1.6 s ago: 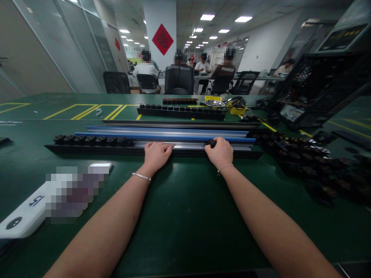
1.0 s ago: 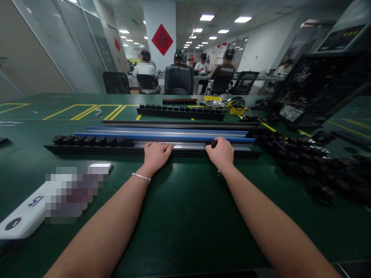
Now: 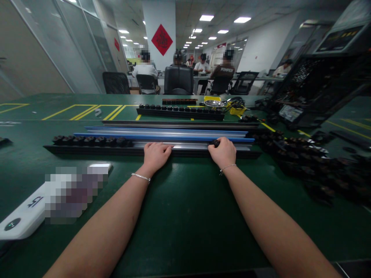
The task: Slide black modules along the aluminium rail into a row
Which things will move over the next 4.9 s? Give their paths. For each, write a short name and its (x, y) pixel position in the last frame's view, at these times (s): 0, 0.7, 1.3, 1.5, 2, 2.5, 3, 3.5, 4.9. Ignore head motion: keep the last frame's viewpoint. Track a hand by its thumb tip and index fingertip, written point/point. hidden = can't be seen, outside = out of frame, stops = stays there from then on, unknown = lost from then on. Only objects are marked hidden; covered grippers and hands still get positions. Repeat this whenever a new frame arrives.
black plastic module: (217, 144) (220, 144) (222, 144) (222, 144) (224, 144) (226, 144) (228, 144) (229, 144) (235, 144)
right hand: (213, 146)/(216, 142) (216, 146)/(219, 142) (218, 146)/(220, 142) (219, 146)/(221, 142) (220, 145)/(222, 142) (221, 146)/(225, 142) (224, 146)/(227, 143) (225, 145)/(228, 143) (230, 146)/(234, 143)

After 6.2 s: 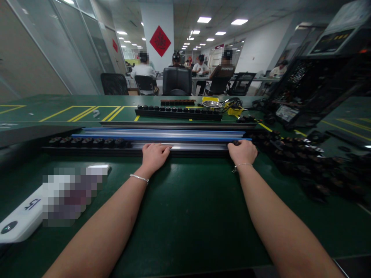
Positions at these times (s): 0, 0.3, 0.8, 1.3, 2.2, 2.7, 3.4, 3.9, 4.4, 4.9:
black plastic module: (237, 144) (238, 144) (240, 144) (242, 144) (246, 143) (248, 144) (251, 144) (253, 144) (255, 144) (259, 144)
right hand: (232, 145)/(235, 144) (233, 145)/(236, 144) (235, 145)/(238, 144) (237, 145)/(239, 144) (239, 145)/(242, 143) (240, 145)/(243, 144) (244, 145)/(245, 146) (246, 146)/(249, 144) (248, 146)/(252, 144) (251, 145)/(255, 144)

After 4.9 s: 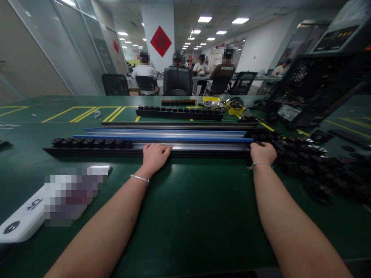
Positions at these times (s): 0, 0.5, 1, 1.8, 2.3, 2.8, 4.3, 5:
black plastic module: (261, 144) (263, 145) (269, 146) hidden hidden hidden hidden hidden
left hand: (168, 148)/(171, 149) (168, 148)/(171, 149) (168, 148)/(171, 149) (150, 143)/(146, 134) (134, 144)/(125, 139) (132, 144)/(119, 137) (134, 144)/(124, 139) (135, 144)/(127, 139)
right hand: (253, 145)/(257, 144) (254, 145)/(260, 145) (261, 147)/(265, 146) (268, 148)/(269, 144) (234, 144)/(231, 137) (235, 146)/(235, 138) stops

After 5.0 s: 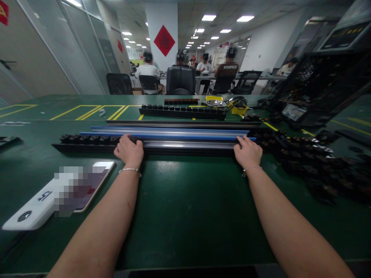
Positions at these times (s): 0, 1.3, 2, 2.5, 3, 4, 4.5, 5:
black plastic module: (133, 140) (141, 140) (142, 141) (144, 141) (145, 141) (147, 141) (149, 141) (151, 141)
left hand: (138, 142)/(131, 136) (145, 142)/(138, 135) (146, 142)/(139, 136) (148, 142)/(141, 136) (149, 142)/(143, 136) (151, 142)/(145, 137) (153, 142)/(147, 137) (156, 142)/(150, 139)

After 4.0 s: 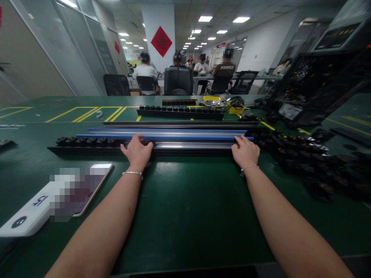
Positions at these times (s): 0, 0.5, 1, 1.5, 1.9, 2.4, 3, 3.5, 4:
black plastic module: (146, 142) (147, 142) (149, 142) (150, 142) (152, 142) (153, 142) (155, 143) (156, 143) (158, 143)
left hand: (149, 143)/(143, 138) (151, 143)/(145, 138) (154, 142)/(148, 140) (154, 143)/(149, 140) (156, 143)/(150, 140) (158, 143)/(152, 141) (158, 144)/(153, 142) (159, 143)/(155, 143) (160, 143)/(157, 143)

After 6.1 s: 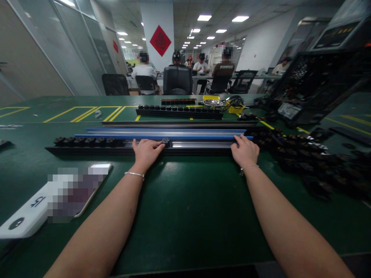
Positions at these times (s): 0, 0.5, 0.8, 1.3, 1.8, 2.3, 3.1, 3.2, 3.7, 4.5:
black plastic module: (166, 143) (167, 143) (168, 143) (169, 143) (170, 143) (171, 143) (173, 143) stops
left hand: (163, 144)/(163, 144) (163, 144)/(164, 145) (164, 144)/(165, 145) (165, 145)/(167, 145) (166, 145)/(167, 144) (168, 146)/(169, 144) (170, 148)/(171, 144) stops
right hand: (235, 144)/(234, 137) (235, 144)/(234, 137) (235, 143)/(234, 137) (235, 143)/(234, 137) (235, 143)/(234, 137) (235, 143)/(234, 137) (230, 143)/(228, 136) (226, 143)/(224, 136) (185, 156)/(181, 147) (184, 156)/(179, 147)

